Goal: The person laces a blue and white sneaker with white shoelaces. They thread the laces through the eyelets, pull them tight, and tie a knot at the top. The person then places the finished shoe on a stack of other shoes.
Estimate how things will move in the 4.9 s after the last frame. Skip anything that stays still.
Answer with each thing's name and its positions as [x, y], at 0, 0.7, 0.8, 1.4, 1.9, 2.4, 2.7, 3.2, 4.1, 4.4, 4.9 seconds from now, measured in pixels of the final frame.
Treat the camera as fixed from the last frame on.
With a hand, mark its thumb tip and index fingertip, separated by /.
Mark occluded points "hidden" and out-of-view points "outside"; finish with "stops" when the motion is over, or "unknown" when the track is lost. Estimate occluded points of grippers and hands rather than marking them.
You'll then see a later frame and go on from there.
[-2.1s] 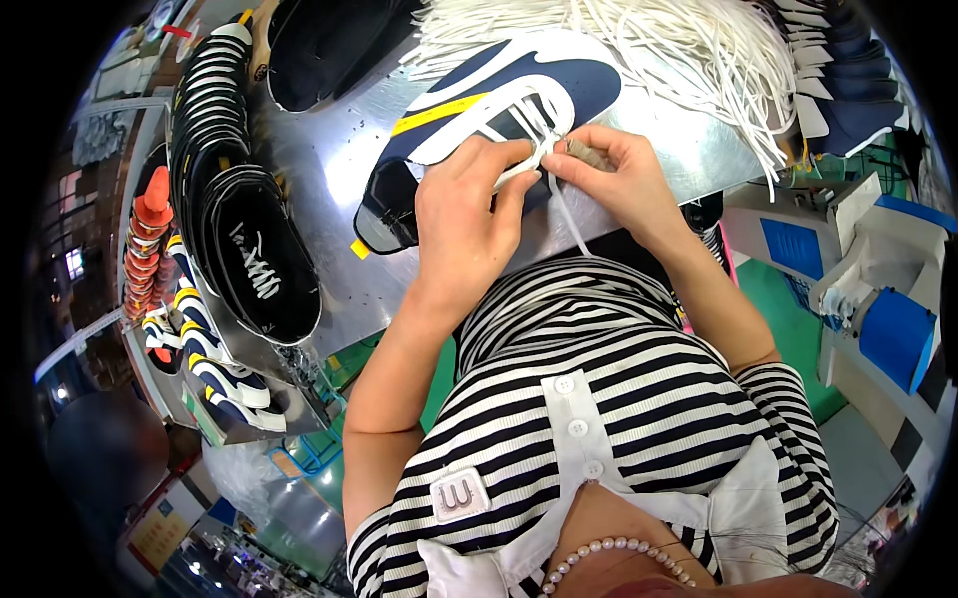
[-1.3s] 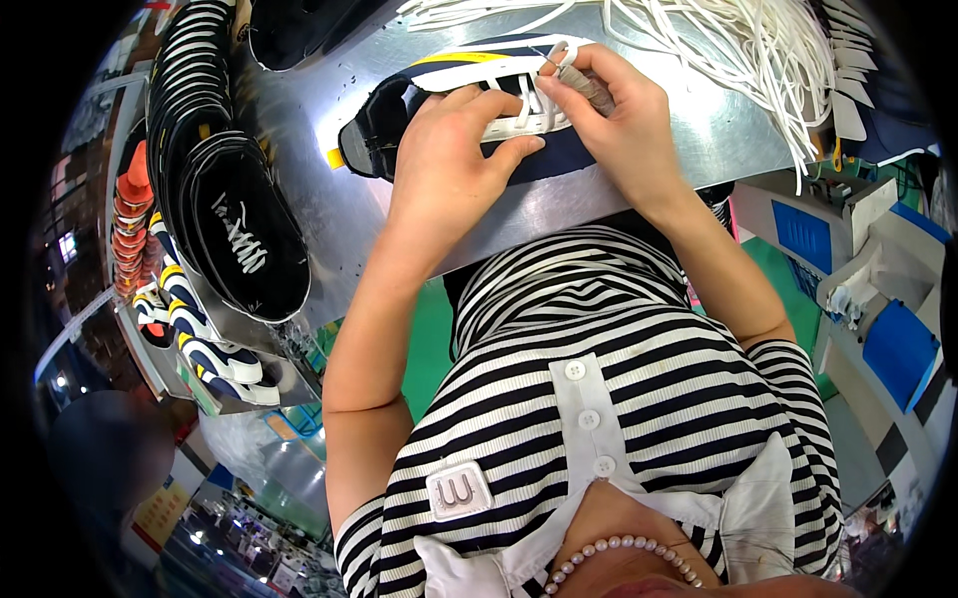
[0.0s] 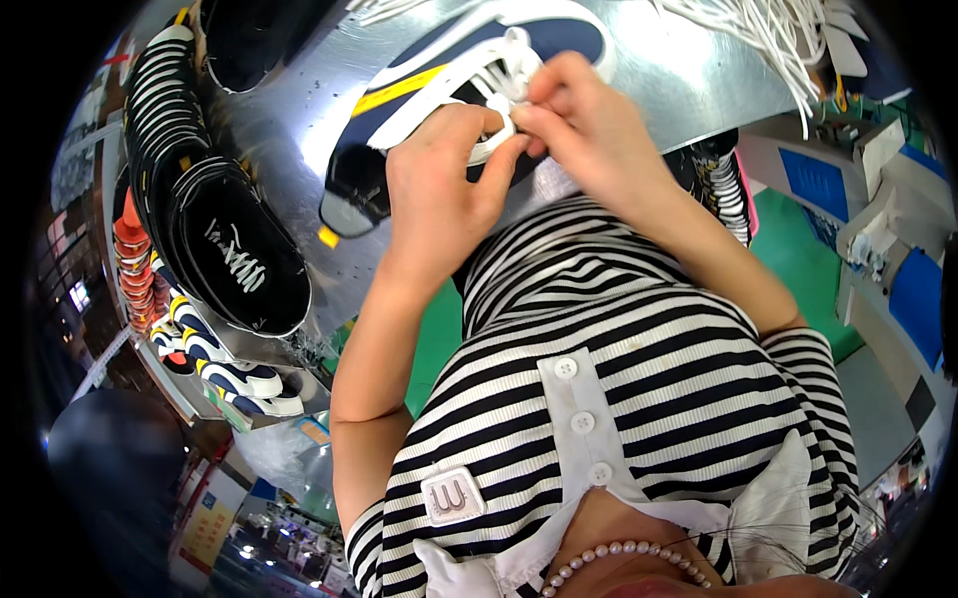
navy and white sneaker upper with yellow stripe: [464, 112] [444, 133] [450, 131] [458, 134] [466, 140] [452, 157] [456, 149] [458, 150] [454, 136] [457, 113] [458, 119]
white shoelace: [506, 78] [498, 144] [502, 145] [514, 145] [510, 129] [502, 137] [510, 137] [505, 145] [461, 128] [471, 109] [488, 108]
lacing hook with gray wrapped handle: [542, 108] [502, 107] [496, 107] [514, 90] [562, 43] [520, 78] [563, 108] [548, 111] [521, 119] [510, 184] [546, 135]
left hand: [520, 142]/[496, 130] [481, 158]/[481, 153] [486, 159]/[485, 154] [501, 164]/[495, 158] [508, 168]/[452, 107] [484, 121]/[436, 97] [485, 127]/[439, 95] [466, 137]/[430, 98] [439, 109]/[422, 82] [431, 88]/[408, 69] [462, 160]/[443, 144]
right hand: [521, 108]/[536, 104] [506, 128]/[497, 109] [497, 123]/[490, 107] [487, 94]/[471, 75] [518, 74]/[500, 59] [481, 100]/[477, 80] [524, 117]/[534, 99] [519, 102]/[520, 82] [497, 156]/[471, 148] [501, 193]/[476, 178] [499, 151]/[514, 149]

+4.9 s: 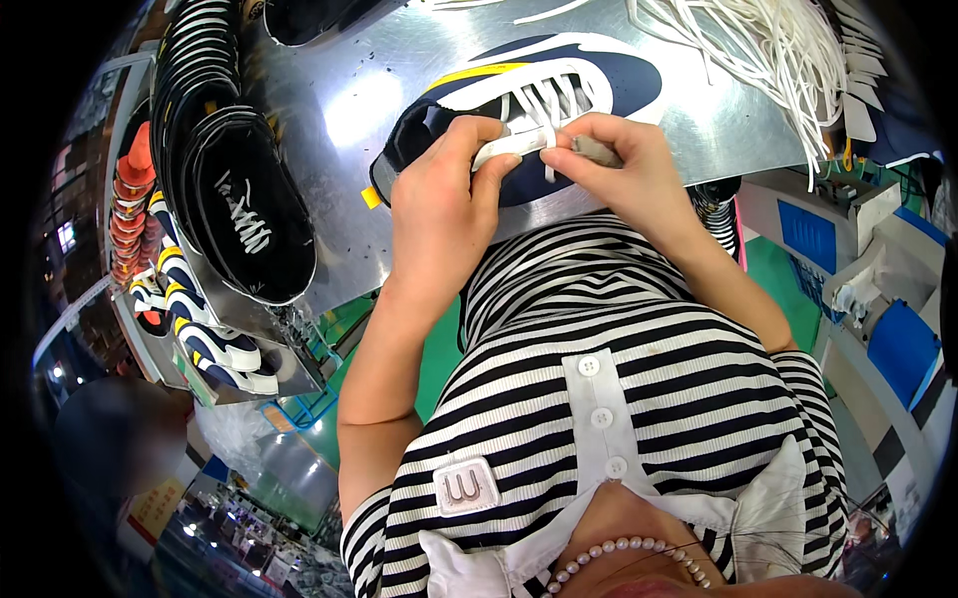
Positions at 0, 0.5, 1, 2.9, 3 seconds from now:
navy and white sneaker upper with yellow stripe: [516, 117] [511, 133] [512, 113] [498, 226] [492, 204]
white shoelace: [545, 114] [539, 119] [530, 102] [500, 234] [502, 211]
lacing hook with gray wrapped handle: [593, 149] [585, 140] [551, 148] hidden hidden
left hand: [512, 156]/[498, 137] [531, 149]/[504, 130] [538, 160]/[533, 136] [507, 208]/[486, 189] [496, 200]/[470, 176]
right hand: [548, 155]/[559, 157] [552, 145]/[561, 126] [551, 149]/[563, 151] [643, 111]/[590, 97] [653, 96]/[583, 85]

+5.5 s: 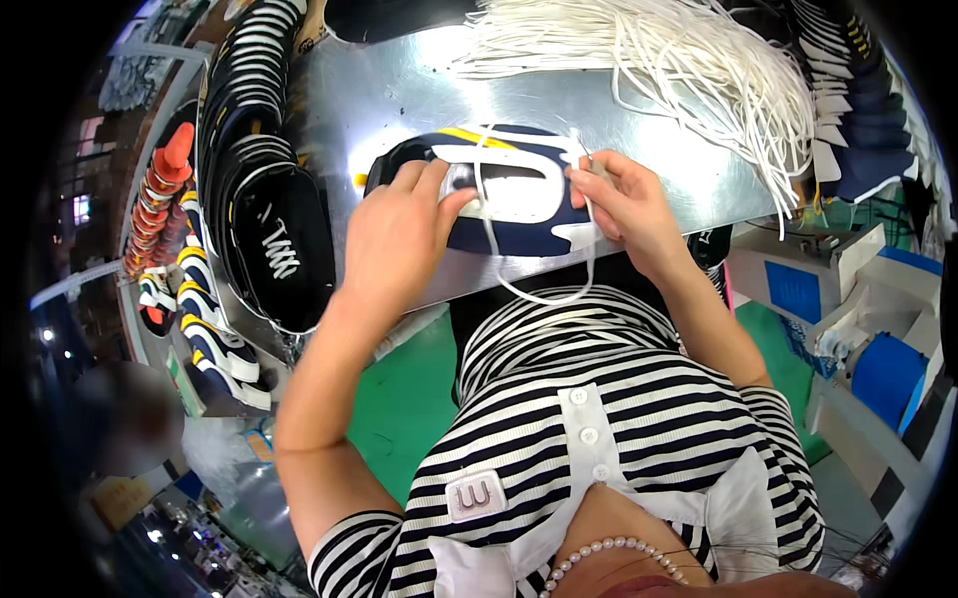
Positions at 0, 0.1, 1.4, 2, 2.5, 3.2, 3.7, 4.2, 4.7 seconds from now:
navy and white sneaker upper with yellow stripe: [486, 190] [486, 191] [496, 177] [457, 178] [506, 160] [430, 84] [518, 163] [505, 172] [513, 174]
white shoelace: [501, 254] [508, 261] [558, 207] [542, 208] [556, 209] [484, 170] [621, 223] [557, 194] [558, 201]
lacing hook with gray wrapped handle: [597, 169] [598, 170] [572, 178] [624, 148] [661, 129] [660, 166] [658, 196] [586, 138] [611, 206]
left hand: [457, 196]/[441, 179] [474, 186]/[445, 184] [532, 165]/[540, 158] [440, 160]/[464, 160] [523, 213]/[513, 189] [398, 117]/[388, 97] [519, 193]/[511, 180] [551, 176]/[538, 175] [549, 172]/[540, 168]
right hand: [577, 174]/[571, 174] [570, 173]/[565, 173] [571, 179]/[570, 177] [574, 174]/[592, 139] [623, 128]/[625, 118] [544, 262]/[544, 253] [620, 208]/[612, 197] [554, 145]/[550, 132] [584, 194]/[592, 187]

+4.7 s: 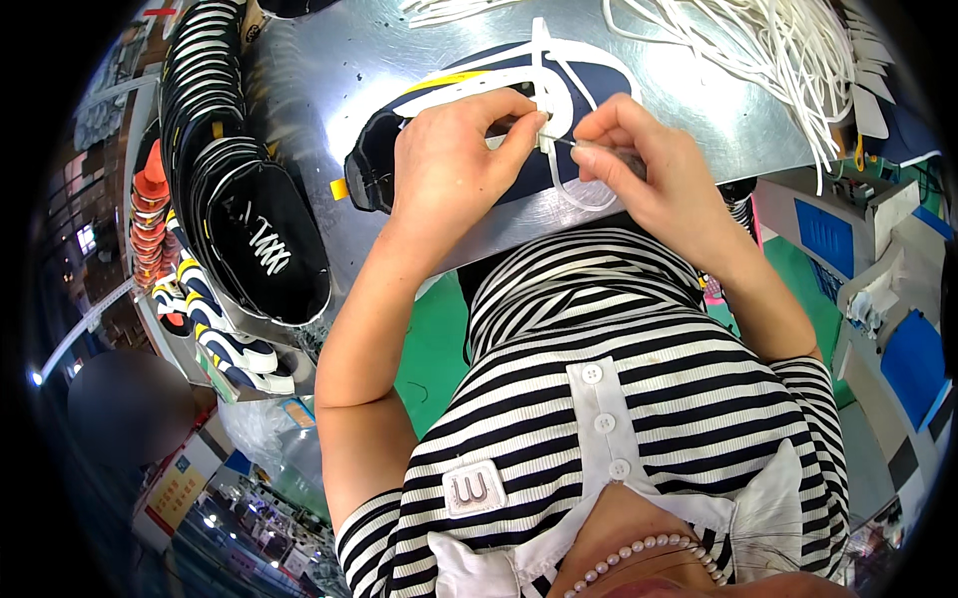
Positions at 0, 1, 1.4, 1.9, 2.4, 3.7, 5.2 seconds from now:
navy and white sneaker upper with yellow stripe: [491, 127] [497, 142] [495, 154] [494, 138] [495, 133] [502, 174] [515, 113]
white shoelace: [551, 152] [567, 148] [552, 123] [581, 226] [574, 219] [579, 226] [599, 149]
lacing hook with gray wrapped handle: [617, 157] [585, 134] [606, 120] [634, 103] [662, 87] [653, 115] [639, 97]
left hand: [535, 120]/[525, 115] [540, 155]/[536, 124] [541, 155]/[538, 127] [532, 178]/[534, 168] [548, 146]/[547, 151] [517, 145]/[517, 128] [541, 80]/[533, 67]
right hand: [579, 146]/[591, 133] [589, 151]/[597, 129] [560, 144]/[570, 117] [682, 97]/[687, 72] [598, 100]/[631, 76] [606, 126]/[626, 111] [599, 91]/[589, 76]

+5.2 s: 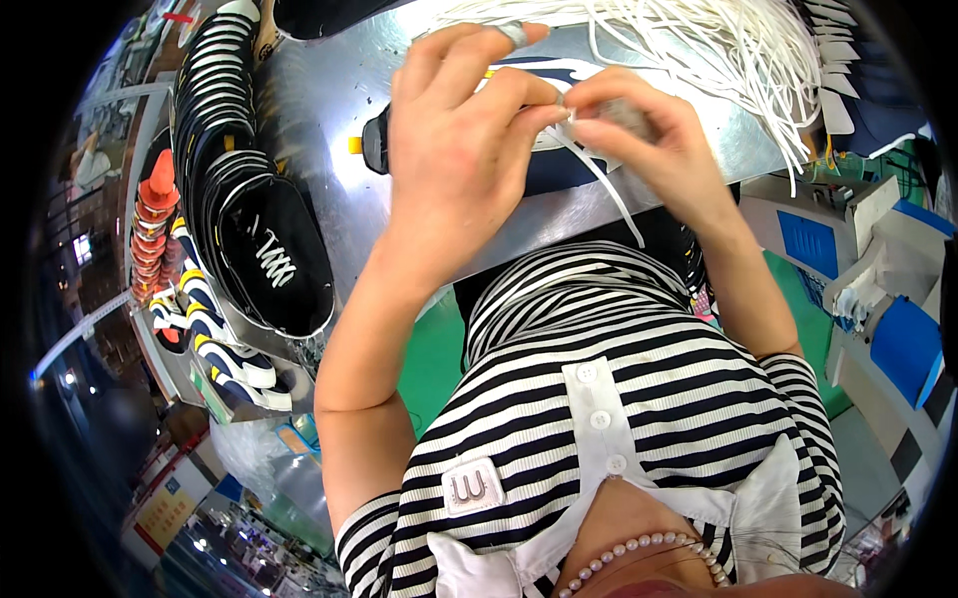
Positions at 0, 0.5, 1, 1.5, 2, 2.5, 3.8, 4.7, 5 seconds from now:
navy and white sneaker upper with yellow stripe: [516, 132] [504, 145] [502, 139] [510, 143] [500, 149] [496, 165] [497, 164] [505, 181] [496, 186]
white shoelace: [587, 161] [564, 149] [562, 153] [562, 186] [549, 149] [404, 149] [540, 176] [540, 185] [538, 186]
lacing hook with gray wrapped handle: [620, 117] [573, 106] [600, 129] [573, 106] [547, 85] [544, 70] [596, 184] [554, 125] [539, 126]
left hand: [538, 103]/[532, 93] [521, 90]/[528, 126] [527, 123]/[518, 125] [537, 143]/[541, 140] [524, 129]/[514, 109] [231, 293]/[225, 293] [525, 201]/[503, 177] [535, 209]/[462, 147] [512, 166]/[469, 145]
right hand: [586, 113]/[578, 101] [542, 112]/[552, 85] [575, 126]/[579, 112] [550, 131]/[557, 121] [539, 91]/[543, 83] [545, 82]/[555, 67] [576, 184]/[587, 165] [519, 128]/[518, 121] [504, 142]/[503, 131]

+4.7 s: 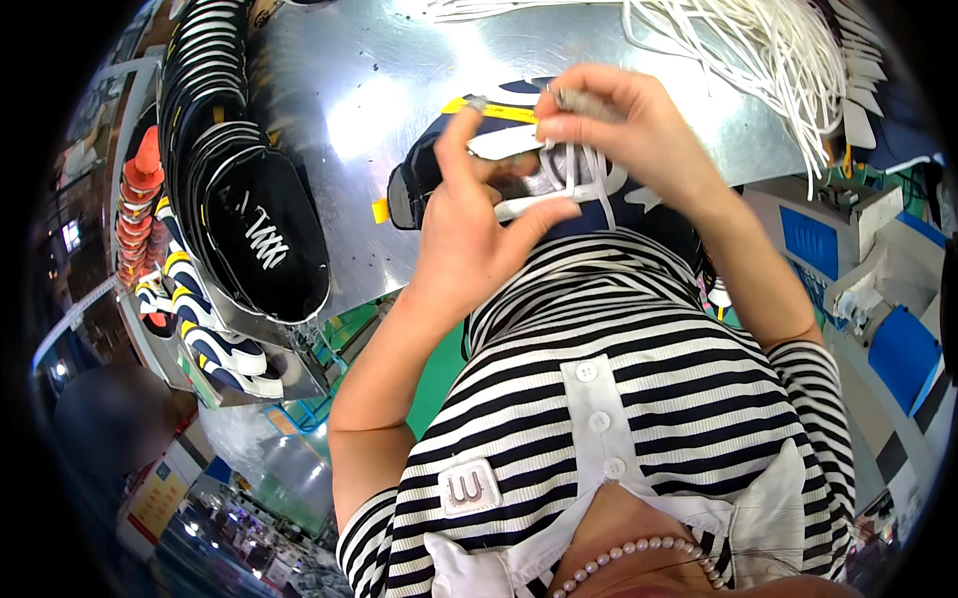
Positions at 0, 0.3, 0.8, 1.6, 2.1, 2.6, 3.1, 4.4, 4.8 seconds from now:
navy and white sneaker upper with yellow stripe: [527, 161] [514, 166] [518, 165] [537, 131] [524, 85] [525, 84] [525, 98] [534, 111] [533, 118]
white shoelace: [569, 167] [562, 168] [560, 173] [575, 125] [577, 137] [594, 142] [572, 89] [591, 102] [581, 162]
lacing hook with gray wrapped handle: [587, 105] [566, 104] [592, 147] [655, 118] [648, 264] [628, 242] [621, 83] hidden [720, 108]
left hand: [558, 193]/[480, 122] [533, 145]/[485, 121] [518, 155]/[483, 123] [510, 149]/[459, 99] [545, 120]/[532, 102] [546, 129]/[543, 98] [572, 137]/[549, 104] [584, 149]/[566, 136] [557, 173]/[549, 166]
right hand: [549, 105]/[547, 97] [528, 118]/[524, 107] [567, 146]/[575, 134] [609, 132]/[634, 117] [626, 251]/[627, 242] [598, 240]/[597, 233] [585, 84]/[586, 70] [590, 129]/[606, 112] [654, 137]/[657, 116]

